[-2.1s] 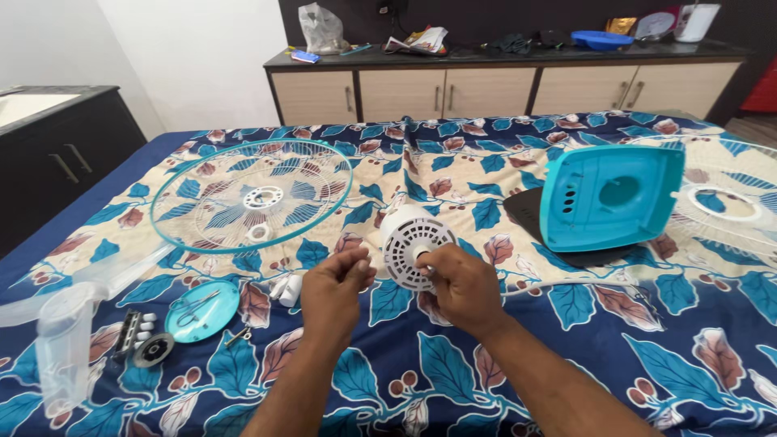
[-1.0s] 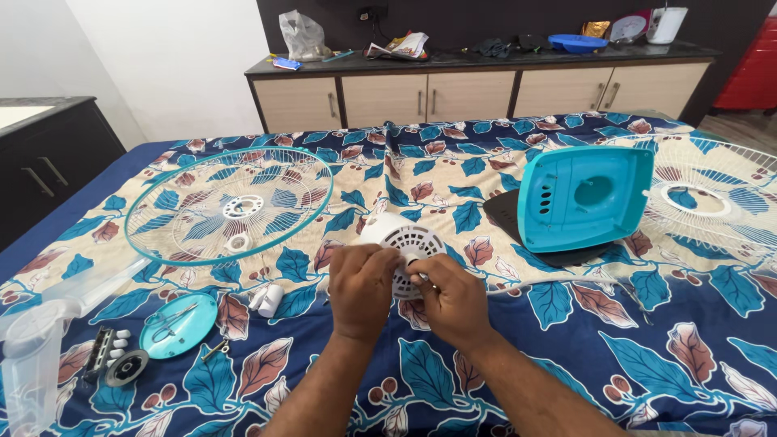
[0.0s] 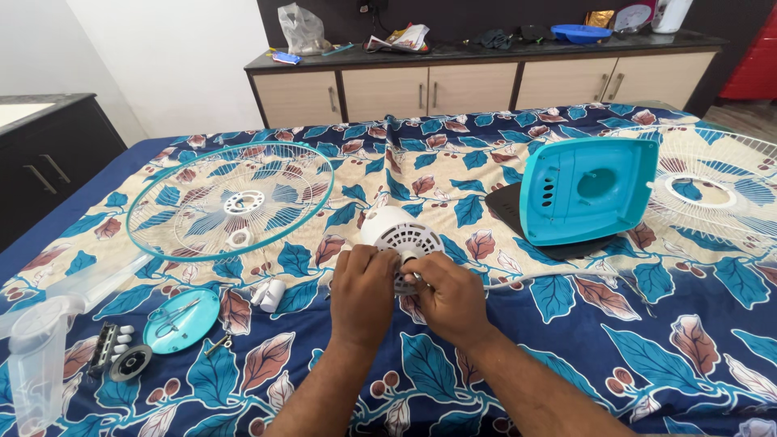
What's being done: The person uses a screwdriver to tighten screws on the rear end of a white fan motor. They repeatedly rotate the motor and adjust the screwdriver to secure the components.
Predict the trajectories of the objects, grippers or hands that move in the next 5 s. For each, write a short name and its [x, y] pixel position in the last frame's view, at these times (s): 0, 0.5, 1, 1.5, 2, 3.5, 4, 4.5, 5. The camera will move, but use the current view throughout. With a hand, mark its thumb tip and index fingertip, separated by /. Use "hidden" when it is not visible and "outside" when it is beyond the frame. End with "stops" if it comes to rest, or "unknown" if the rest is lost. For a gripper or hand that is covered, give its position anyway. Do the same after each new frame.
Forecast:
white fan motor: [401, 240] [399, 239] [399, 239] [399, 244] [412, 237] [413, 254] stops
yellow-handled screwdriver: hidden hidden hidden hidden hidden [435, 204] [406, 218] [407, 213] [412, 219]
left hand: [392, 264]/[395, 256] [398, 255]/[391, 254] [390, 258]/[381, 254] [388, 250]/[368, 240] [424, 300]/[380, 212] [428, 307]/[393, 227] stops
right hand: [411, 276]/[406, 268] [409, 277]/[404, 271] [408, 279]/[402, 272] [410, 276]/[405, 271] [416, 240]/[420, 238] [419, 201]/[436, 188] [396, 231]/[395, 196] [404, 221]/[403, 190] [406, 211]/[413, 194]

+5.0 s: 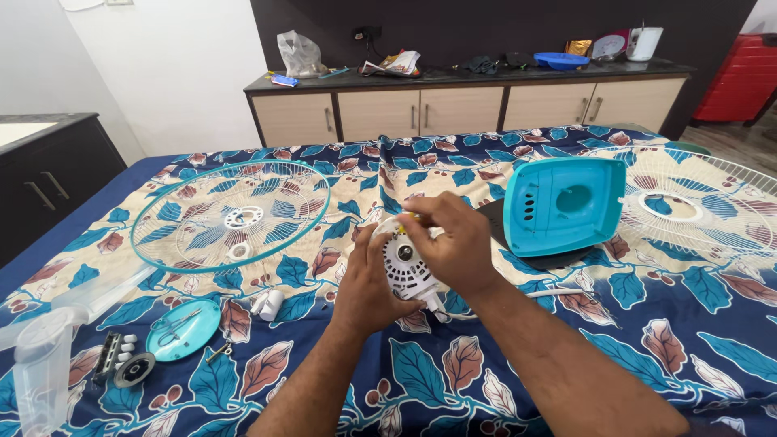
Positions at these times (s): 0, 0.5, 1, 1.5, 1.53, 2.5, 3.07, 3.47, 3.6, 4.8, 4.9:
yellow-handled screwdriver: [406, 225] [409, 223] [399, 223] [408, 219] [409, 217] [406, 221] [421, 219] [413, 220] [401, 225] [406, 223] [419, 224]
right hand: [401, 218]/[406, 203] [401, 222]/[407, 203] [397, 220]/[402, 207] [407, 209]/[416, 203] [406, 210]/[417, 203] [394, 219]/[407, 210] [399, 224]/[418, 206] [392, 228]/[406, 201] [400, 233]/[398, 203] [404, 223]/[398, 202] [402, 225]/[405, 203]

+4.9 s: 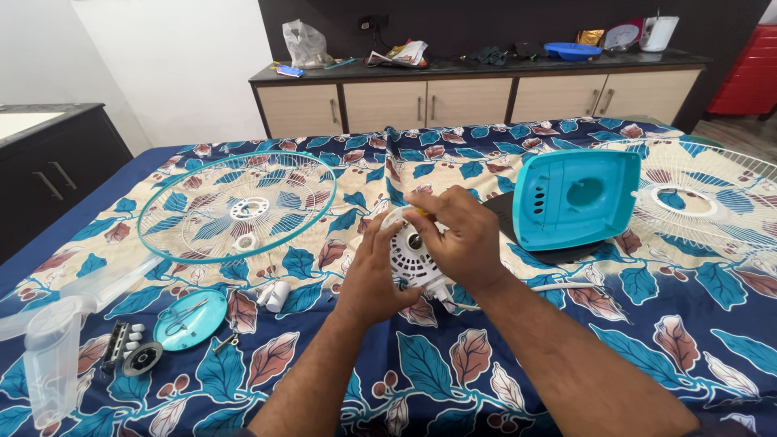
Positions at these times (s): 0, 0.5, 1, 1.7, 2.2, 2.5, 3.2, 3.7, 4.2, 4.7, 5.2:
white fan motor: [413, 251] [410, 251] [408, 249] [408, 249] [408, 250] [411, 251] [410, 250] [395, 264] [412, 265] [423, 275] [420, 279]
yellow-handled screwdriver: [425, 214] [412, 211] [408, 212] [407, 214] [408, 220] [414, 215] [434, 209] [429, 261] hidden hidden hidden
left hand: [419, 290]/[397, 221] [418, 287]/[396, 221] [418, 287]/[396, 220] [416, 290]/[394, 221] [417, 288]/[396, 220] [418, 288]/[396, 220] [415, 292]/[390, 225] [375, 272]/[368, 247] [396, 269]/[385, 240] [407, 280]/[391, 256] [399, 284]/[392, 244]
right hand: [407, 215]/[410, 192] [410, 213]/[408, 190] [409, 216]/[412, 197] [413, 215]/[409, 197] [416, 222]/[412, 201] [406, 218]/[407, 199] [427, 202]/[441, 193] [403, 260]/[418, 228] [440, 244]/[426, 233] [449, 246]/[433, 243] [425, 333]/[435, 230]

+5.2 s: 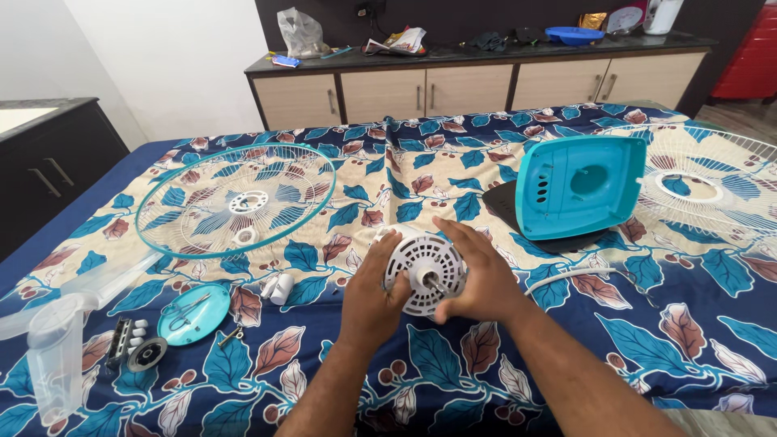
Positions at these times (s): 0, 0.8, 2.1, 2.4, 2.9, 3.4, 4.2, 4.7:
yellow-handled screwdriver: hidden hidden hidden hidden hidden [476, 226] [420, 260] [428, 254]
left hand: [402, 276]/[395, 235] [409, 272]/[401, 238] [411, 269]/[399, 235] [411, 266]/[401, 235] [406, 269]/[397, 240] [402, 263]/[397, 232] [401, 260]/[397, 230] [398, 257]/[395, 229]
right hand: [430, 324]/[439, 221] [410, 294]/[437, 235] [417, 288]/[438, 232] [417, 287]/[436, 232] [418, 294]/[435, 236] [485, 220]/[498, 199] [424, 270]/[423, 249] [420, 255]/[426, 229]

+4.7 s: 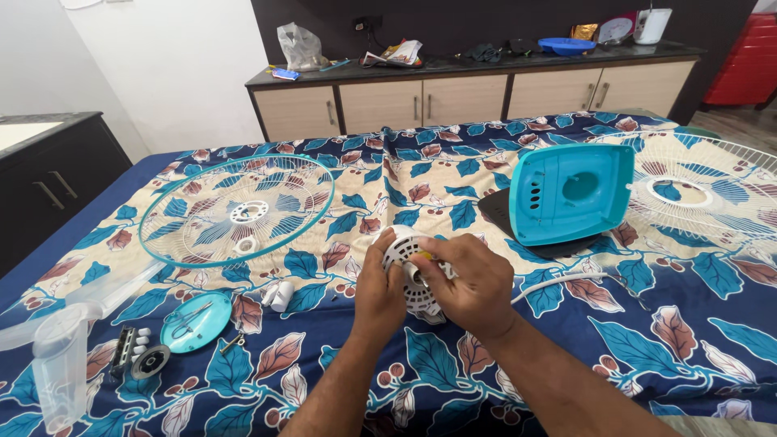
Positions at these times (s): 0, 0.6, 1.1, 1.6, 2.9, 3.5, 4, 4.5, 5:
white fan motor: [412, 269] [413, 263] [409, 258] [406, 258] [406, 258] [408, 258] [407, 258] [412, 250] [426, 248]
yellow-handled screwdriver: [424, 257] [412, 271] [459, 251] [448, 280] [445, 286] [445, 287] [427, 306] [442, 274] [457, 240]
left hand: [396, 262]/[392, 234] [393, 261]/[390, 234] [381, 261]/[385, 237] [373, 274]/[360, 271] [383, 285]/[376, 276] [380, 284]/[376, 275] [345, 279]/[339, 280] [341, 283]/[339, 285] [405, 280]/[397, 273]
right hand: [417, 259]/[422, 234] [405, 280]/[416, 258] [464, 246]/[477, 233] [422, 293]/[438, 260] [423, 295]/[436, 272] [423, 294]/[436, 272] [408, 316]/[421, 297] [404, 296]/[397, 290] [431, 241]/[431, 235]

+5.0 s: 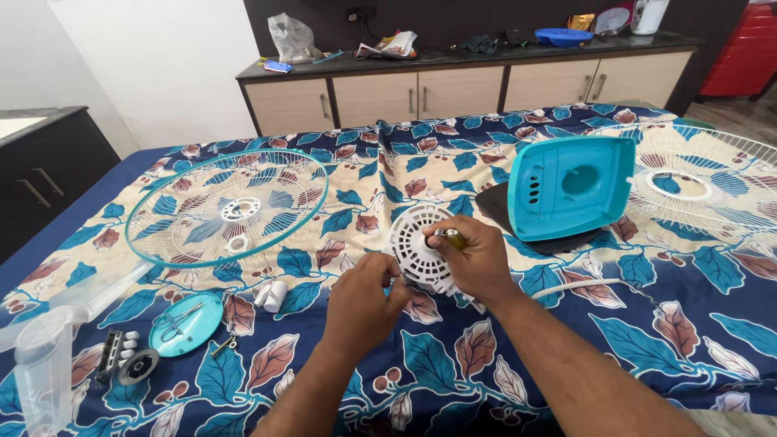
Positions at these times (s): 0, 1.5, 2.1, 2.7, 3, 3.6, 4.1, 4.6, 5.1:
white fan motor: [422, 246] [411, 259] [411, 259] [410, 254] [409, 246] [410, 244] [409, 246] [406, 244] [403, 246]
yellow-handled screwdriver: [454, 238] [434, 266] [435, 265] [439, 250] [438, 226] [441, 215] [492, 208] [433, 215] [421, 218]
left hand: [401, 280]/[393, 272] [394, 282]/[387, 278] [394, 278]/[386, 276] [400, 271]/[380, 247] [399, 259]/[378, 238] [409, 272]/[368, 223] [423, 289]/[386, 231] [419, 291]/[387, 233] [419, 293]/[386, 235]
right hand: [427, 239]/[427, 232] [409, 271]/[411, 259] [407, 271]/[411, 259] [412, 255]/[414, 245] [410, 231]/[408, 226] [411, 221]/[409, 220] [495, 196]/[495, 190] [425, 216]/[430, 203] [403, 226]/[425, 199]

